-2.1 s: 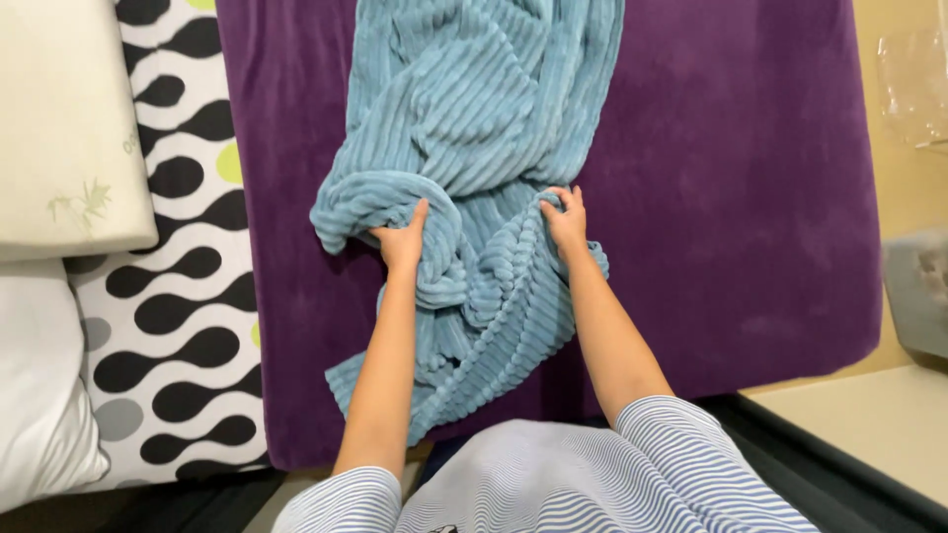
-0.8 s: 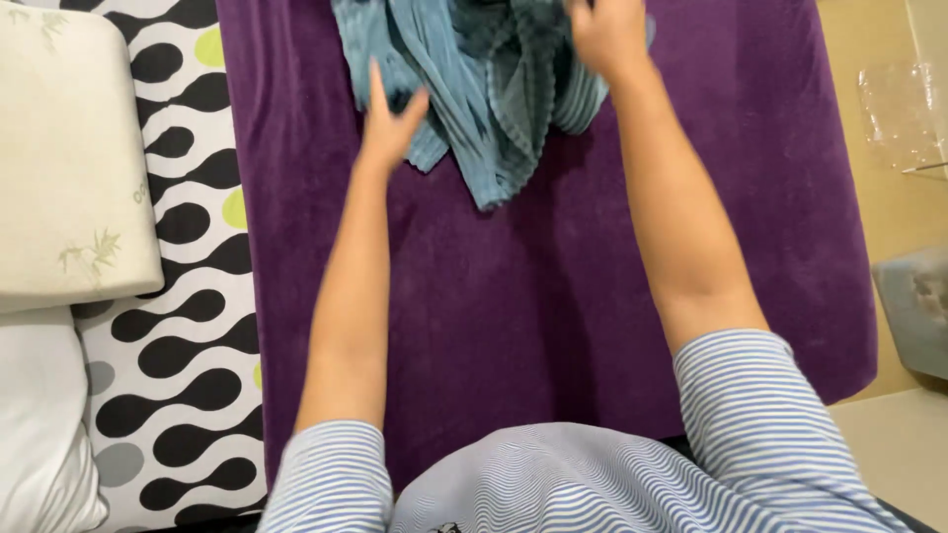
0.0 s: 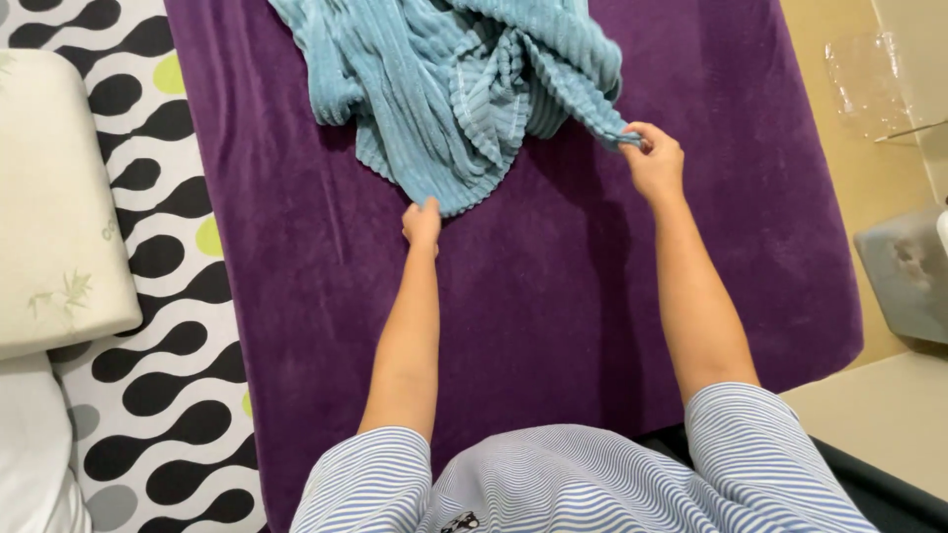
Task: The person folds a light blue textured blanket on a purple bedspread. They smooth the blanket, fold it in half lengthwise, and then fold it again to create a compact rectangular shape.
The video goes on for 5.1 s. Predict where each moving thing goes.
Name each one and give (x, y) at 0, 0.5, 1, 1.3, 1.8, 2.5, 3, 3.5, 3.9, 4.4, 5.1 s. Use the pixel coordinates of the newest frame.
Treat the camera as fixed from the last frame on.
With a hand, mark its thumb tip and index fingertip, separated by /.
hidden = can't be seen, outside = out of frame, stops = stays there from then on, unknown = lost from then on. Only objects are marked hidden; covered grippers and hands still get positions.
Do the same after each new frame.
light blue ribbed blanket: (452, 74) (461, 151) (447, 187) (454, 188) (457, 191) (458, 195) (456, 197) (460, 204) (462, 206) (462, 222) (461, 200)
left hand: (433, 198)/(425, 202) (224, 303)/(241, 289) (333, 363)/(319, 341) (321, 355)/(312, 341) (353, 357)/(328, 346) (370, 345)/(337, 328) (347, 348)/(336, 335) (247, 379)/(242, 387) (281, 360)/(263, 357) (291, 364)/(272, 350) (290, 344)/(279, 333)
right hand: (624, 143)/(627, 129) (739, 227)/(733, 210) (655, 288)/(661, 282) (676, 279)/(679, 278) (684, 284)/(683, 282) (689, 291)/(688, 284) (693, 291)/(695, 287) (708, 294)/(713, 288) (692, 276)/(698, 282) (719, 232)/(714, 235) (658, 281)/(674, 282)

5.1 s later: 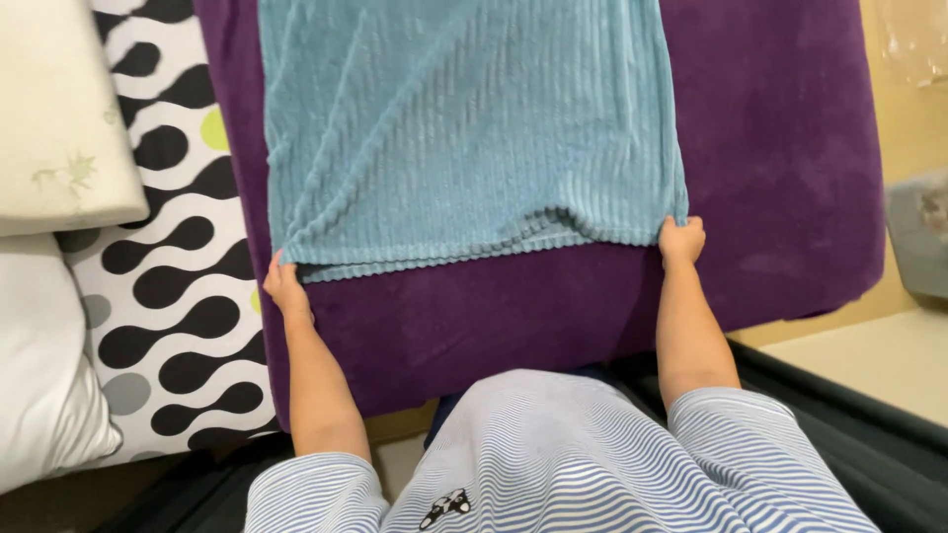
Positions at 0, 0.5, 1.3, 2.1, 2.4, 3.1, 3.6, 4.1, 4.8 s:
light blue ribbed blanket: (471, 118) (467, 60) (461, 26) (472, 88) (475, 47) (490, 138) (490, 106) (484, 126) (487, 137)
left hand: (294, 260)/(283, 250) (319, 256)/(314, 253) (286, 253)/(294, 249) (321, 241)/(308, 247) (128, 233)/(116, 196) (318, 369)/(320, 382) (71, 241)/(108, 208) (313, 374)/(320, 374) (292, 385)/(300, 382)
right hand: (669, 216)/(685, 218) (678, 208)/(677, 211) (694, 187)/(700, 199) (673, 160)/(668, 162) (849, 100)/(822, 62) (697, 305)/(692, 307) (921, 90)/(879, 67) (707, 308)/(703, 312) (718, 309)/(717, 307)

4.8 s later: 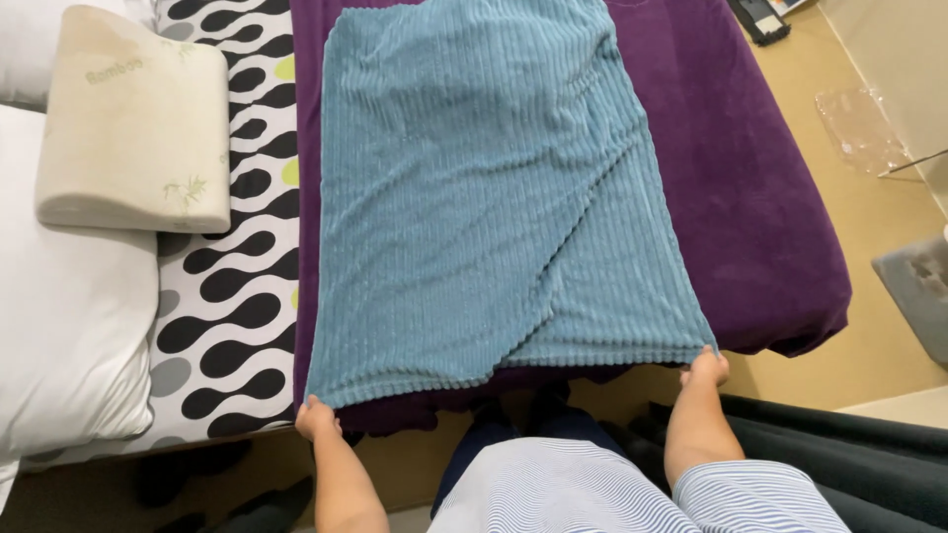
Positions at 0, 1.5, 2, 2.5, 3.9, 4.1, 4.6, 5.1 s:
light blue ribbed blanket: (489, 192) (485, 219) (483, 214) (485, 202) stops
left hand: (311, 395)/(318, 396) (329, 388)/(323, 404) (306, 376)/(308, 377) (415, 319)/(400, 307) (465, 335)/(470, 329) (466, 332)/(473, 326) (485, 318)/(492, 309) (497, 306)/(497, 304)
right hand: (704, 345)/(704, 346) (672, 341)/(648, 347) (706, 340)/(689, 332) (644, 322)/(660, 305) (641, 327)/(645, 323) (640, 323)/(644, 318) (632, 314)/(637, 310) (624, 313)/(636, 315)

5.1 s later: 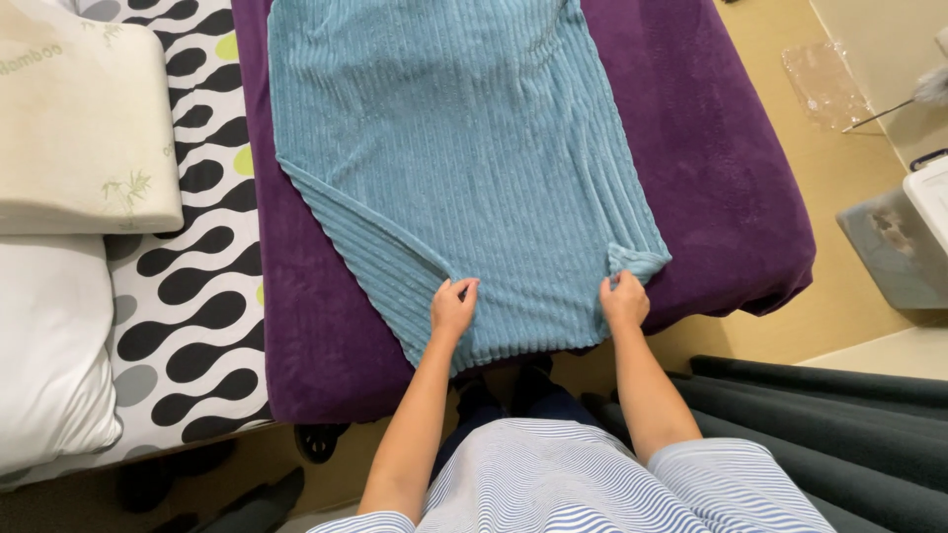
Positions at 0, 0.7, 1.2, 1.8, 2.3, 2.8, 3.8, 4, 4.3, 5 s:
light blue ribbed blanket: (456, 175) (441, 168) (440, 168) (432, 165) (432, 163) (436, 169) (460, 185) (458, 186) (456, 192) (442, 198)
left hand: (475, 283)/(475, 281) (481, 272)/(483, 284) (479, 273)/(478, 273) (487, 287)/(482, 279) (477, 278)/(475, 270) (463, 270)/(466, 253) (457, 275)/(456, 263) (434, 278)/(426, 274) (305, 346)/(300, 343) (330, 374)/(317, 392)
right hand: (604, 281)/(615, 282) (495, 285)/(506, 281) (491, 294)/(503, 286) (479, 278)/(484, 268) (500, 272)/(491, 247) (593, 249)/(598, 252) (683, 328)/(690, 327) (656, 322)/(664, 323) (656, 306)/(655, 306) (592, 273)/(598, 277)

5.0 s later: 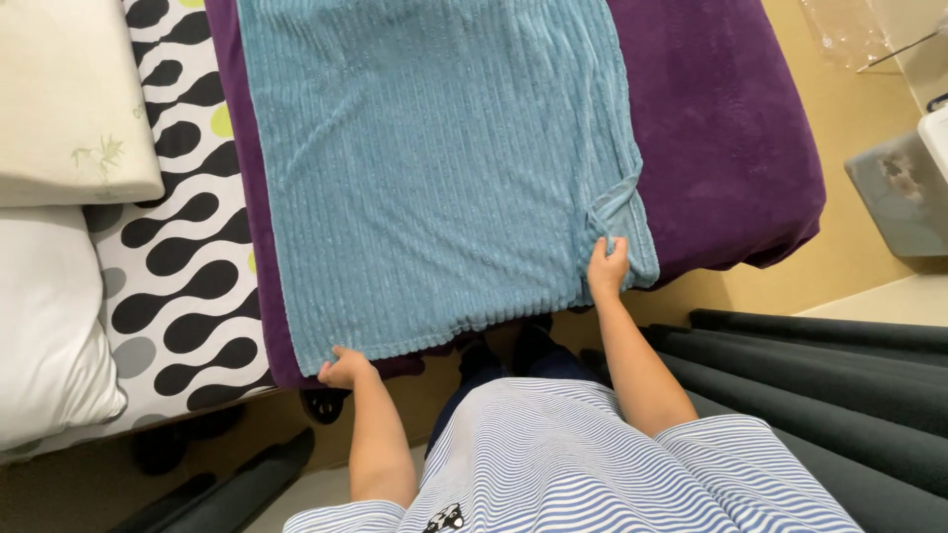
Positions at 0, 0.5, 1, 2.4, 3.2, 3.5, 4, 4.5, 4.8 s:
left hand: (335, 346)/(323, 365) (344, 348)/(329, 356) (309, 335)/(327, 326) (275, 365)/(293, 354) (283, 369)/(296, 371) (291, 356)/(302, 366) (276, 370)/(290, 370) (285, 368)/(293, 366) (292, 363)/(297, 364)
right hand: (601, 236)/(608, 240) (655, 211)/(648, 206) (658, 221)/(649, 211) (667, 249)/(662, 240) (645, 258)/(659, 263) (645, 259)/(656, 268) (668, 274)/(663, 278) (661, 274)/(668, 277) (648, 264)/(656, 262)

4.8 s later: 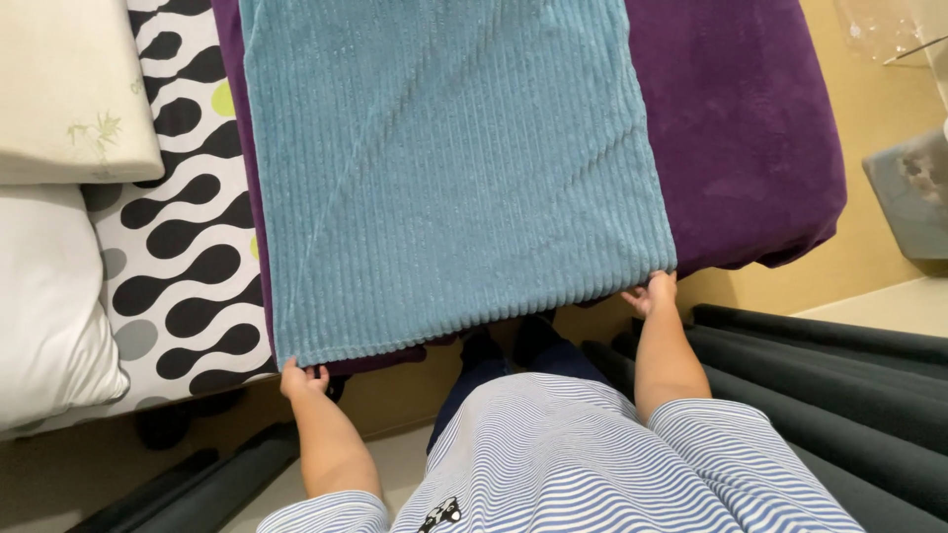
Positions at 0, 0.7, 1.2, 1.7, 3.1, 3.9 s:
light blue ribbed blanket: (452, 160) (440, 153) (434, 148) (411, 76) (403, 74) (428, 104)
left hand: (288, 359)/(293, 359) (306, 348)/(299, 351) (289, 323)/(310, 335) (138, 251)/(160, 215) (229, 144)/(259, 138) (291, 287)/(303, 286)
right hand: (656, 270)/(664, 267) (643, 264)/(651, 266) (606, 229)/(623, 211) (740, 77)/(726, 50) outside (645, 198)/(651, 195)

